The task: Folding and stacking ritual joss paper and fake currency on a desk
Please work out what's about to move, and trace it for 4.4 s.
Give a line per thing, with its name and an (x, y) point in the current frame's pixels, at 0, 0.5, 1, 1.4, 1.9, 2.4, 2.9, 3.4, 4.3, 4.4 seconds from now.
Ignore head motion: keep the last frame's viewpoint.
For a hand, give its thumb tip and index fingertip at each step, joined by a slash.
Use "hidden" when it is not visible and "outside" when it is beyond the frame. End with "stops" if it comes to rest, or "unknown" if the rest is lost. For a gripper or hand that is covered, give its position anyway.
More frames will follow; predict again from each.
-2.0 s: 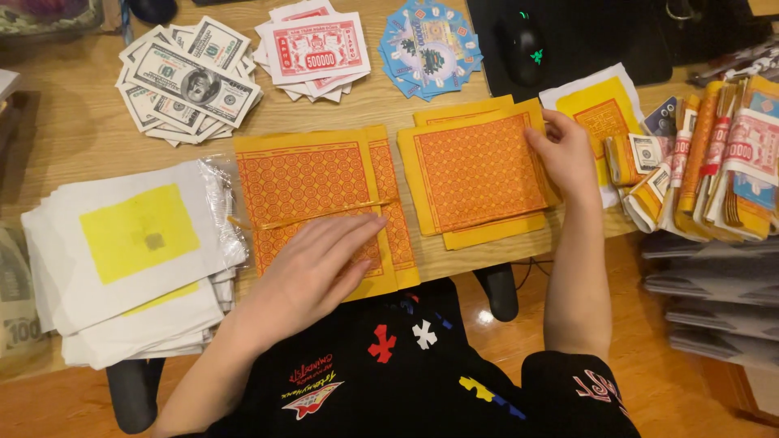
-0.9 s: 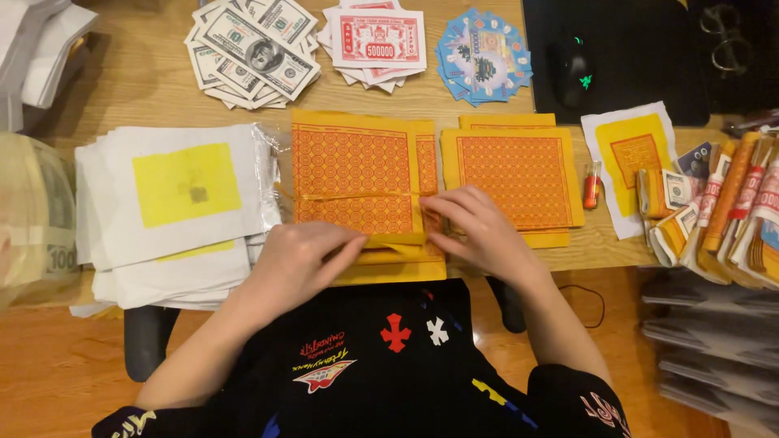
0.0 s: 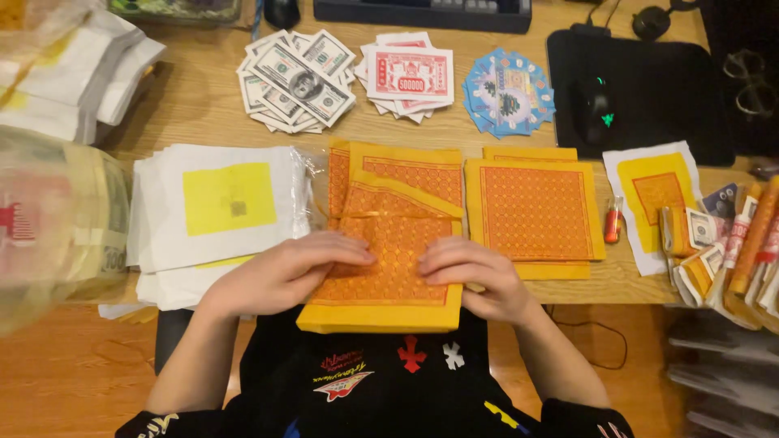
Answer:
orange patterned joss paper sheaf: (387, 255) (442, 288) (374, 208) (422, 215) (439, 215) (446, 217) (445, 217) (422, 226) (541, 214) (542, 214)
orange patterned joss paper sheaf: hidden hidden hidden hidden (388, 182) (388, 194) (385, 194) (379, 194) (294, 213) (297, 214)
left hand: (325, 266)/(374, 264) (333, 359)/(388, 301) (370, 189)/(380, 154) (427, 217)/(406, 160) (441, 218)/(414, 161) (437, 217)/(414, 156) (437, 219)/(412, 157) (413, 225)/(415, 191) (276, 187)/(271, 173) (282, 192)/(278, 177)
right hand: (435, 292)/(425, 283) (501, 258)/(495, 243) (435, 215)/(441, 166) (412, 236)/(429, 170) (417, 241)/(454, 169) (427, 241)/(460, 168) (430, 241)/(461, 170) (412, 261)/(438, 196) (572, 203)/(594, 176) (572, 204)/(592, 179)

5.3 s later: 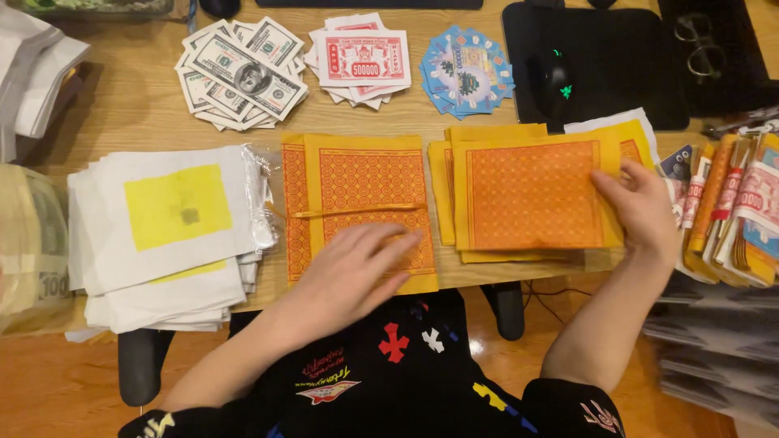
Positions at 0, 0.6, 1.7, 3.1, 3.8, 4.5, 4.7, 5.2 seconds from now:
orange patterned joss paper sheaf: (536, 195) (497, 196) (497, 196) (497, 196) (497, 196) hidden hidden hidden
orange patterned joss paper sheaf: (369, 207) (369, 207) (390, 179) (412, 238) (439, 222) (511, 189) (509, 181) (509, 181)
orange patterned joss paper sheaf: hidden hidden hidden (325, 216) (329, 236) (290, 215) (314, 215) (421, 241)
left hand: (407, 280)/(418, 238) (363, 298)/(369, 269) (393, 257)/(369, 189) (409, 228)/(380, 167) (337, 221)/(335, 197) (283, 196)/(286, 175) (323, 210)/(321, 172) (482, 301)/(515, 271)
right hand: (591, 176)/(590, 170) (572, 162)/(588, 146) (384, 255)/(406, 212) (400, 274)/(427, 170) (499, 216)/(511, 159) (556, 168)/(571, 139) (570, 157)/(595, 134) (514, 244)/(501, 212)

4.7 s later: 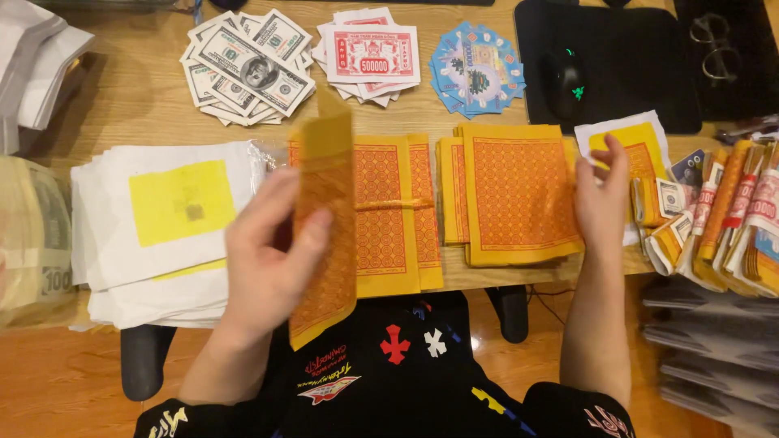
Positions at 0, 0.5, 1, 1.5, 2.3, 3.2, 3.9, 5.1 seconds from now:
orange patterned joss paper sheaf: (324, 219) (428, 244) (519, 186) (513, 201) stops
orange patterned joss paper sheaf: (375, 209) (375, 209) (375, 209) (341, 205) (376, 219) (384, 208) (407, 213) (388, 224)
orange patterned joss paper sheaf: hidden hidden hidden hidden hidden hidden (377, 181) (349, 185)
left hand: (331, 212)/(330, 173) (489, 306)/(522, 276) (401, 307)/(416, 273) (367, 264)/(373, 252) (353, 253)/(358, 226) (402, 256)/(392, 171) (393, 251)/(390, 181) (391, 214)/(381, 173)
right hand: (580, 161)/(606, 138) (521, 248)/(508, 215) (582, 192)/(588, 174) (495, 244)/(483, 219) (425, 188)/(434, 158) (412, 221)/(430, 148) (416, 216)/(436, 150) (398, 226)/(412, 157)

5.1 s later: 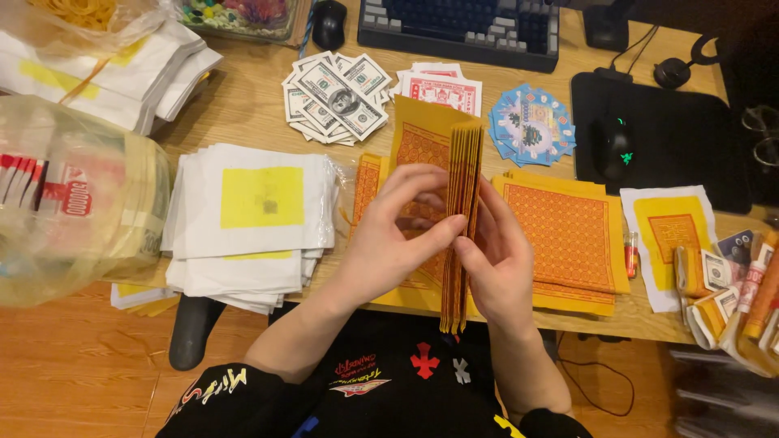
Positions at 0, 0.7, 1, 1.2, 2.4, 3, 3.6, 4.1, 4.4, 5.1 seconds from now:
orange patterned joss paper sheaf: (470, 219) (478, 205) (557, 228) (563, 244) hidden hidden hidden hidden hidden hidden
orange patterned joss paper sheaf: (424, 195) (448, 180) (386, 201) (321, 191) (573, 235) stops
orange patterned joss paper sheaf: hidden hidden (451, 221) (451, 221) (451, 221) (451, 221) (439, 215) (438, 217) (467, 234) (487, 176)
left hand: (460, 222)/(454, 188) (457, 219)/(463, 187) (366, 189)/(366, 160) (301, 176)/(304, 147) (509, 301)/(553, 288) (409, 300)/(425, 273) (410, 258)/(412, 247) (402, 238)/(414, 240) (379, 277)/(407, 234) (502, 248)/(472, 173)
right hand: (458, 238)/(478, 182) (465, 242)/(486, 187) (602, 250)/(636, 197) (613, 245)/(608, 226) (635, 255)/(654, 244) (650, 242)/(655, 223) (471, 290)/(467, 251) (481, 264)/(470, 252) (521, 262)/(521, 252) (481, 221)/(504, 172)

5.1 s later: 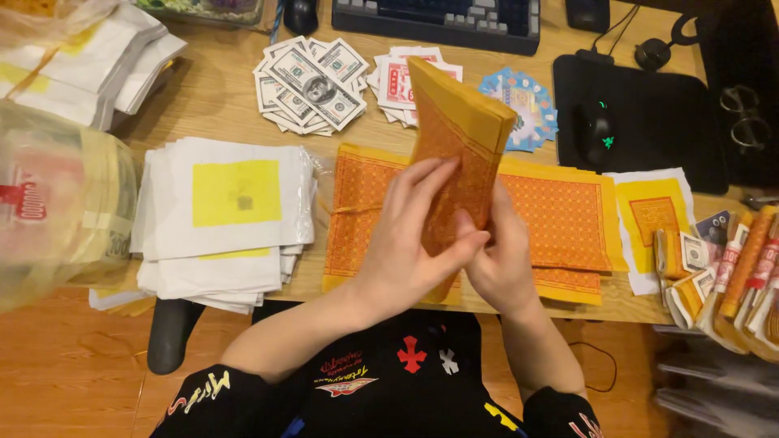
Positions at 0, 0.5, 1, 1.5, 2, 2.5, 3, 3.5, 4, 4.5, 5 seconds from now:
orange patterned joss paper sheaf: (460, 170) (473, 177) (465, 173) (467, 169) (527, 180) (579, 219) (591, 221) hidden hidden hidden hidden
orange patterned joss paper sheaf: hidden (428, 159) (425, 156) (421, 158) (437, 173) (389, 192) (580, 134) (562, 213) (558, 214) stops
left hand: (485, 240)/(452, 163) (462, 221)/(453, 162) (464, 221)/(449, 159) (455, 205)/(449, 159) (406, 204)/(416, 178) (352, 168)/(355, 147) (529, 205)/(572, 183) (552, 261)/(577, 250) (539, 268)/(540, 263) (379, 299)/(410, 256) (381, 282)/(387, 269)
right hand: (465, 212)/(487, 161) (437, 242)/(489, 153) (437, 238)/(482, 151) (455, 218)/(478, 157) (505, 223)/(516, 177) (605, 220)/(612, 202) (620, 209)/(630, 198) (618, 234)/(638, 211) (616, 227)/(631, 213) (634, 223)/(658, 204) (476, 245)/(466, 224)

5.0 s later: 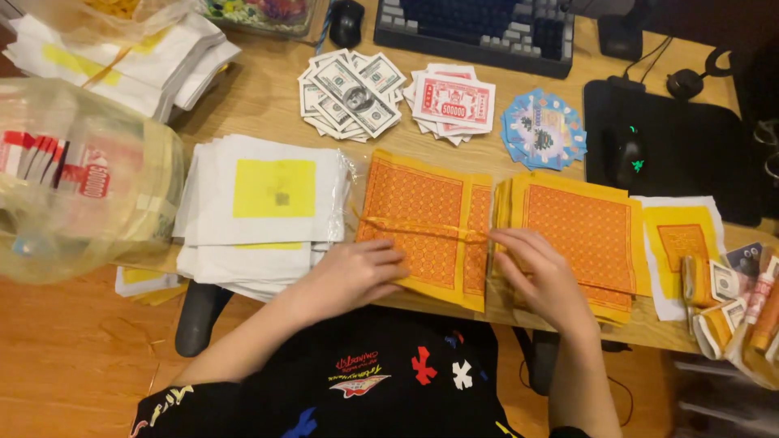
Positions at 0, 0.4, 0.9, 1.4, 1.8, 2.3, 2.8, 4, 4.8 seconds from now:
orange patterned joss paper sheaf: (411, 226) (416, 218) (417, 216) (421, 266) (442, 221) (445, 209) (452, 208) (450, 208) (455, 181)
left hand: (400, 287)/(406, 275) (390, 256)/(398, 246) (385, 245)/(393, 220) (381, 295)/(392, 279) (418, 243)/(427, 228) (463, 225)/(456, 188) (469, 228)/(451, 159) (468, 228)/(449, 164) (455, 231)/(463, 185)
right hand: (495, 257)/(487, 236) (496, 253)/(485, 232) (455, 239)/(454, 227) (474, 293)/(462, 292) (501, 198)/(509, 178) (427, 259)/(466, 184) (436, 255)/(481, 183) (433, 252)/(475, 182) (459, 244)/(478, 181)

